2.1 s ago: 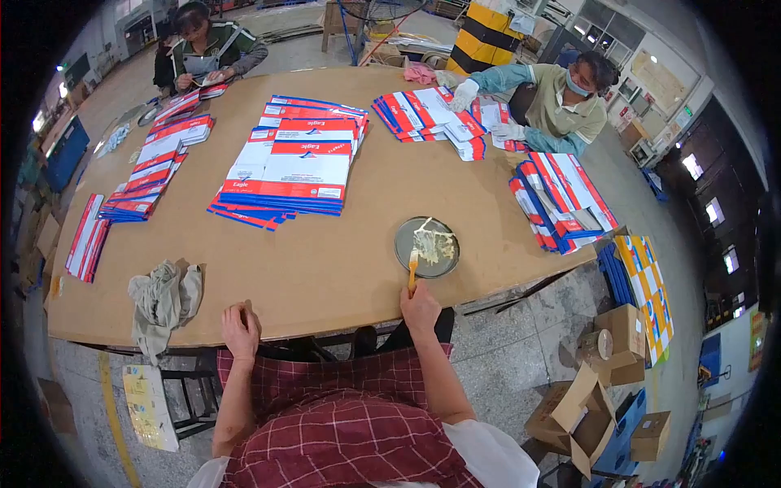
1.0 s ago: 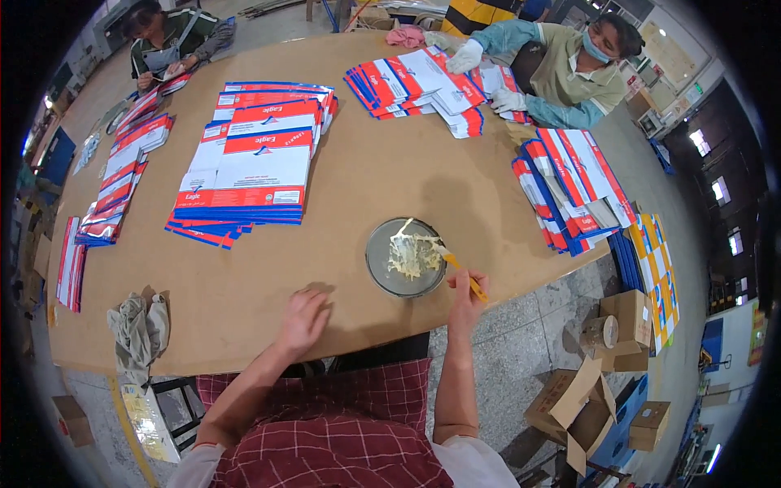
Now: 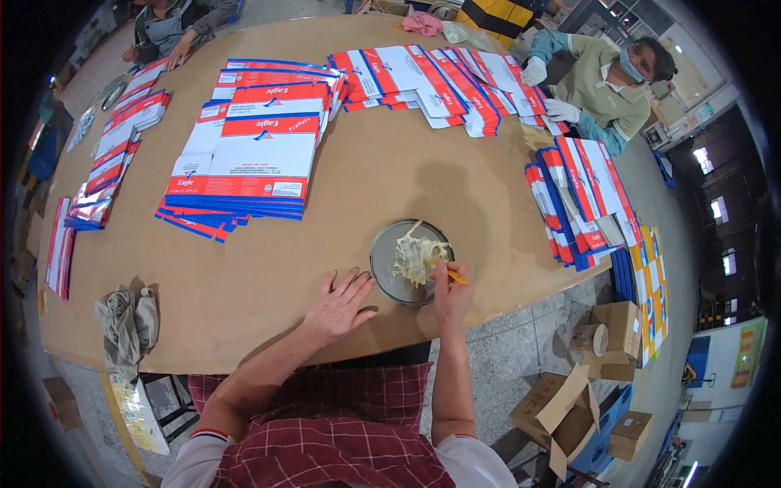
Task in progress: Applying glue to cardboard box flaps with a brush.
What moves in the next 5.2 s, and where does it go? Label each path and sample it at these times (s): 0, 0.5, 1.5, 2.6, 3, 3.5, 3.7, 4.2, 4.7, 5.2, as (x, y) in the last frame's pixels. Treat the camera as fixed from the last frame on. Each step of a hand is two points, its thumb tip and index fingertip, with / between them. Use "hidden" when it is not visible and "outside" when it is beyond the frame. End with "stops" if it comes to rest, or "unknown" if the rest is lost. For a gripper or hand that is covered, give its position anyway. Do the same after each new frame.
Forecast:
yellow glue brush: (450, 272) (454, 279) (417, 313) (371, 343) (371, 343) (408, 321) (404, 325) (386, 350) (394, 338) (394, 316)
flat red, white and blue Eagle carton: (262, 151) (262, 151) (247, 201) (261, 293) (241, 286) (258, 282) (257, 279) (255, 284) (251, 283) (256, 277)
left hand: (373, 313)/(371, 280) (336, 295)/(334, 279) (259, 244)/(259, 212) (229, 334)/(223, 319) (209, 332)/(204, 317) (225, 322)/(218, 308) (225, 319)/(220, 307) (228, 324)/(221, 313) (228, 324)/(220, 312) (221, 326)/(214, 315)
right hand: (441, 263)/(442, 268) (483, 279)/(472, 279) (448, 324)/(457, 313) (350, 323)/(359, 306) (431, 325)/(432, 320) (472, 287)/(461, 287) (471, 282)/(463, 284) (460, 280)/(462, 280) (471, 269)/(473, 263) (485, 250)/(476, 258)

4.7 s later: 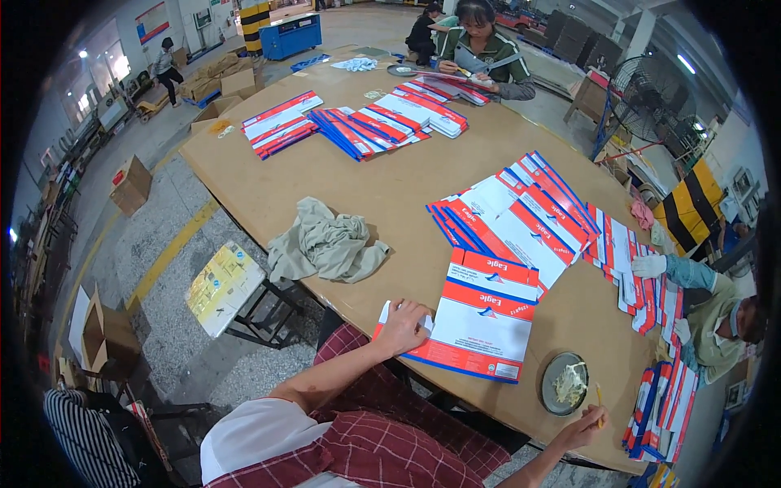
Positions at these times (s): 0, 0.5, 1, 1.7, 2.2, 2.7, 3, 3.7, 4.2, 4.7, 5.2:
yellow glue brush: (599, 404) (608, 393) (602, 409) (574, 405) (589, 401) (596, 401) (638, 403) (507, 340) (476, 311) (471, 341) (481, 350)
left hand: (422, 328)/(427, 316) (414, 324)/(418, 313) (426, 331)/(431, 320) (423, 329)/(426, 318) (412, 322)/(418, 313) (413, 323)/(420, 314) (416, 327)/(422, 317) (419, 331)/(419, 328) (414, 338)/(424, 333) (414, 345)/(421, 317) (419, 332)/(426, 320)
right hand: (599, 409)/(598, 407) (613, 402)/(603, 405) (611, 412)/(598, 414) (573, 402)/(572, 402) (585, 411)/(579, 413) (596, 430)/(586, 424) (633, 427)/(627, 421) (512, 360)/(506, 359) (483, 365)/(486, 370) (493, 358)/(491, 363) (499, 357)/(496, 361)

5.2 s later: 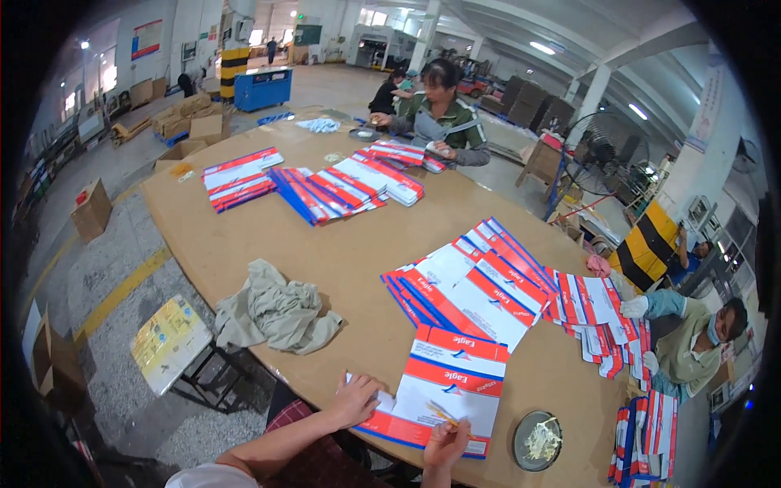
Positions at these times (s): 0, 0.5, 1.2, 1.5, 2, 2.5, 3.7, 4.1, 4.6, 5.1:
yellow glue brush: (448, 418) (436, 420) (414, 425) (418, 423) (419, 429) (421, 424) (428, 421) (441, 422) (430, 417) (425, 418)
left hand: (376, 402)/(382, 390) (362, 405)/(367, 400) (355, 410)/(363, 410) (356, 409)/(364, 409) (356, 410)/(365, 410) (357, 408)/(364, 408) (364, 404)/(370, 404) (362, 408)/(368, 406) (355, 406)/(363, 407) (354, 407)/(361, 408)
right hand: (463, 422)/(461, 426) (455, 418)/(451, 425) (424, 423)/(427, 428) (425, 419)/(427, 426) (420, 424)/(424, 432) (423, 421)/(426, 428) (428, 413)/(433, 422) (449, 416)/(450, 422) (441, 407)/(439, 416) (426, 407)/(429, 419)

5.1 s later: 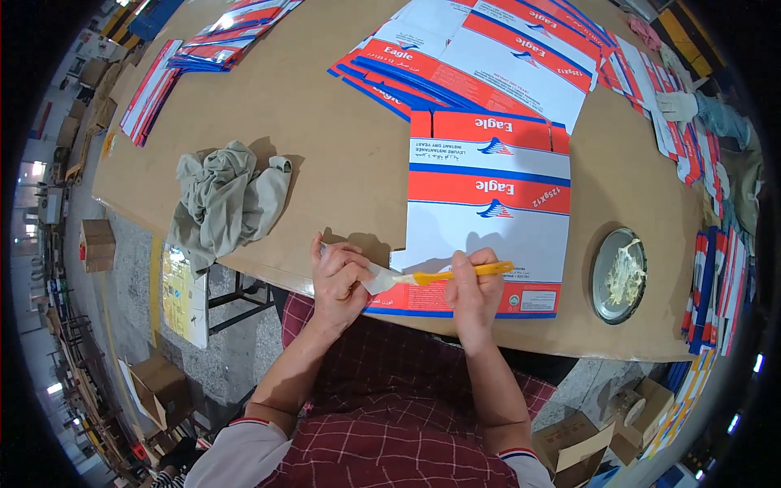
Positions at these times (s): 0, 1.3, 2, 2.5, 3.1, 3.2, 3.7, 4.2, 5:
yellow glue brush: (458, 273) (462, 262) (452, 265) (456, 261) (468, 263) (469, 262) (470, 262) (481, 255) (488, 243)
flat red, white and blue Eagle carton: (487, 218) (490, 221) (494, 223) (495, 228) (496, 229) (497, 230) (497, 235) (497, 245) (511, 273)
left hand: (359, 276)/(365, 279) (359, 273)/(364, 276) (356, 274)/(364, 275) (357, 272)/(363, 274) (356, 269)/(363, 272) (356, 269)/(363, 272) (355, 268)/(363, 269) (379, 272)/(389, 259) (370, 247)/(373, 235)
right hand: (456, 254)/(464, 271) (477, 244)/(475, 259) (460, 249)/(460, 265) (463, 248)/(464, 262) (486, 246)/(484, 263) (489, 245)/(487, 262) (492, 244)/(489, 260) (508, 240)/(505, 246) (514, 230)/(508, 241)

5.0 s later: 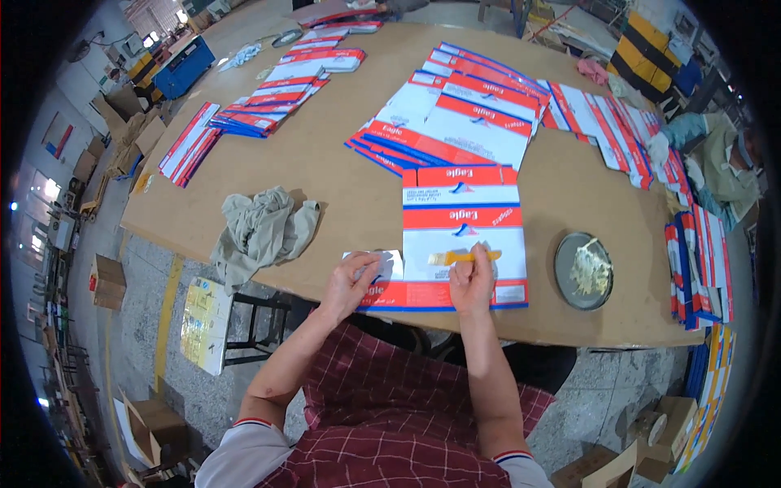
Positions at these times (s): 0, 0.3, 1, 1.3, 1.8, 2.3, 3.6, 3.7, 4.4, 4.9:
yellow glue brush: (463, 257) (461, 263) (461, 278) (472, 285) (480, 285) (468, 284) (429, 291) (431, 290) (430, 287) (423, 289)
flat red, white and blue Eagle carton: (476, 129) (476, 129) (476, 129) (479, 136) (443, 96) (454, 248) (450, 246) stops
left hand: (374, 267)/(377, 259) (399, 173)/(402, 149) (400, 209)/(402, 173) (426, 179)/(433, 141) (394, 130)/(394, 122) (390, 313)/(396, 295) (371, 299)/(371, 295) stops
right hand: (480, 245)/(477, 253) (476, 251)/(474, 262) (476, 274)/(476, 279) (489, 282)/(487, 278) (503, 268)/(501, 279) (483, 273)/(479, 277) (436, 286)/(443, 289) (434, 283)/(442, 287) (435, 279)/(441, 283) (426, 283)/(433, 287)

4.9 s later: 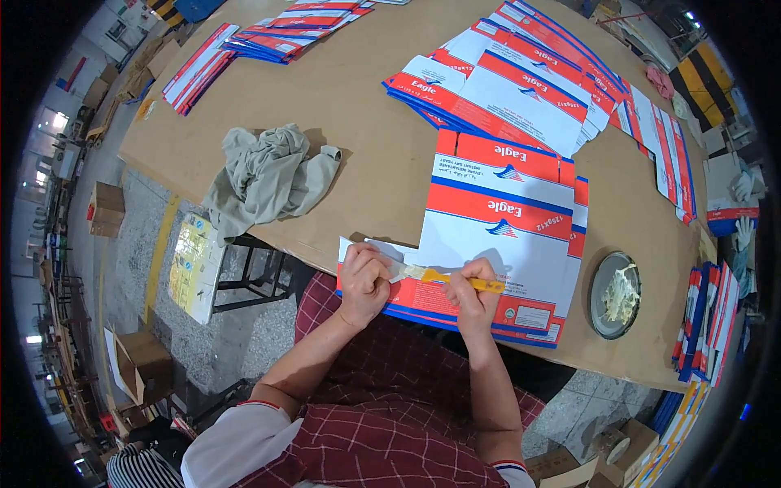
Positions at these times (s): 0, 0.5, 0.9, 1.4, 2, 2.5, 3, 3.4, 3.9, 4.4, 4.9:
yellow glue brush: (454, 279) (454, 277) (453, 278) (459, 266) (460, 264) (493, 265) (497, 253) (502, 267) (501, 260) (489, 283) (483, 275)
flat red, white and blue Eagle carton: (525, 101) (525, 101) (525, 101) (525, 101) (525, 101) (525, 101) (525, 101) (537, 103) (522, 84) (488, 255) (495, 254)
right hand: (458, 273)/(465, 279) (459, 271)/(467, 277) (459, 270)/(467, 276) (479, 256)/(470, 269) (483, 248)/(477, 263) (524, 252)/(509, 256) (527, 245)/(513, 252) (526, 255)/(516, 265) (527, 247)/(514, 253) (518, 271)/(508, 286) (510, 273)/(499, 277)

